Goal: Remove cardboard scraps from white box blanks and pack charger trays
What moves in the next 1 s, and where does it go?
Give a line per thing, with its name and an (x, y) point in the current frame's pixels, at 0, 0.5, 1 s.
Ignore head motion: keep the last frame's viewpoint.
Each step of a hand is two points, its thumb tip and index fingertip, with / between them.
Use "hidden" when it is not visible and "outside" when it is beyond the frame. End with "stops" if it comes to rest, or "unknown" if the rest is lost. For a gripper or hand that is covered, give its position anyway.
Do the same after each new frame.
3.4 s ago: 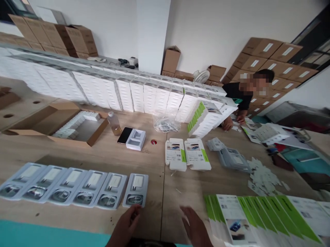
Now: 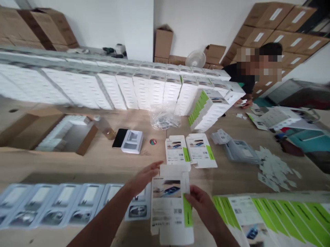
white and green box blank: (172, 204) (145, 246) outside
left hand: (157, 170)/(159, 164) (159, 209)/(161, 213) (154, 229)/(155, 228)
right hand: (185, 195)/(184, 195) (175, 208)/(172, 204) (167, 233)/(162, 231)

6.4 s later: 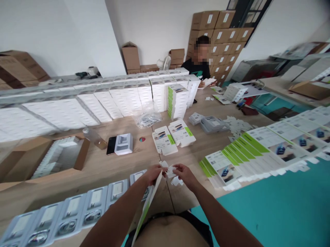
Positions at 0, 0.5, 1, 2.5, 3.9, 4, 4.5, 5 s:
white and green box blank: (148, 201) (131, 197) (136, 204) (132, 216) (132, 204) (134, 204) (148, 174) (160, 173)
left hand: (168, 167)/(166, 174) (153, 165)/(150, 171) (154, 170)/(153, 179) (157, 182)/(154, 191) (153, 169)/(151, 178) (154, 167)/(152, 176) (140, 139)/(143, 151) (152, 154)/(157, 149)
right hand: (173, 171)/(173, 169) (177, 165)/(176, 166) (160, 163)/(161, 166) (160, 179)/(155, 180) (173, 157)/(170, 155) (166, 161)/(163, 158) (163, 162)/(163, 163) (173, 145)/(168, 144)

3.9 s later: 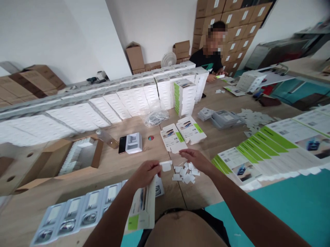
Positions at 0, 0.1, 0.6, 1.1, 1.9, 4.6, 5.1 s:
white and green box blank: (143, 202) (145, 202) (156, 173) (168, 172) (160, 170) (167, 171) (161, 176)
left hand: (161, 168)/(160, 177) (163, 166)/(161, 175) (147, 139)/(151, 150) (159, 154)/(164, 149) (155, 158)/(156, 142) (154, 159)/(156, 147) (149, 154)/(155, 138)
right hand: (182, 155)/(179, 153) (174, 160)/(171, 157) (171, 162)/(172, 162) (181, 144)/(175, 143) (178, 144)/(167, 145) (160, 157)/(168, 155) (167, 149)/(166, 151)

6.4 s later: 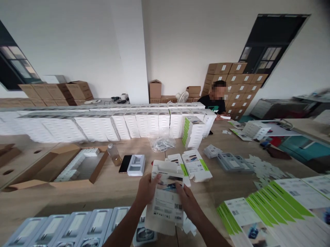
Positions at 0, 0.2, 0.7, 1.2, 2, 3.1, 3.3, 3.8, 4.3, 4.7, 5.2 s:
white and green box blank: (167, 197) (168, 199) (162, 216) (159, 219) (160, 219) (158, 223) (158, 226) (160, 228) (161, 214) (167, 215) (169, 222)
left hand: (160, 173)/(160, 178) (157, 180)/(150, 167) (158, 185)/(160, 180) (160, 186)/(162, 181) (162, 189)/(166, 178) (160, 189)/(164, 181) (163, 193)/(167, 184) (165, 196)/(168, 189) (155, 184)/(158, 179) (158, 206)/(165, 196) (158, 215)/(164, 208)
right hand: (176, 181)/(171, 181) (178, 188)/(179, 173) (184, 177)/(181, 173) (179, 179)/(180, 183) (176, 189)/(179, 194) (175, 190)/(175, 194) (174, 191)/(176, 196) (172, 192)/(172, 197) (184, 193)/(178, 189) (177, 209)/(175, 193) (178, 207)/(178, 205)

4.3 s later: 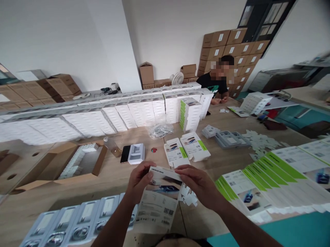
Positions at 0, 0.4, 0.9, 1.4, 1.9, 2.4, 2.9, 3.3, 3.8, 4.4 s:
white and green box blank: (160, 199) (165, 200) (168, 206) (154, 199) (108, 217) (96, 226) (138, 196) (141, 189) (135, 185) (153, 209)
plastic tray with charger and cable: hidden hidden hidden hidden (152, 202) (151, 197) (161, 175) (160, 170) (144, 167) (151, 184)
left hand: (152, 172)/(154, 167) (156, 192)/(161, 182) (156, 201)/(161, 194) (141, 190)/(142, 182) (92, 240)/(91, 224) outside/(85, 243) (129, 215)/(128, 209) (134, 207)/(133, 201) (135, 202)/(131, 194) (147, 185)/(148, 179)
right hand: (182, 177)/(175, 174) (175, 193)/(172, 178) (175, 192)/(176, 189) (169, 173)/(167, 174) (166, 207)/(162, 197) (159, 198)/(154, 180) (165, 179)/(169, 163) (165, 173)/(168, 156) (153, 174)/(160, 157) (159, 176)/(157, 174)

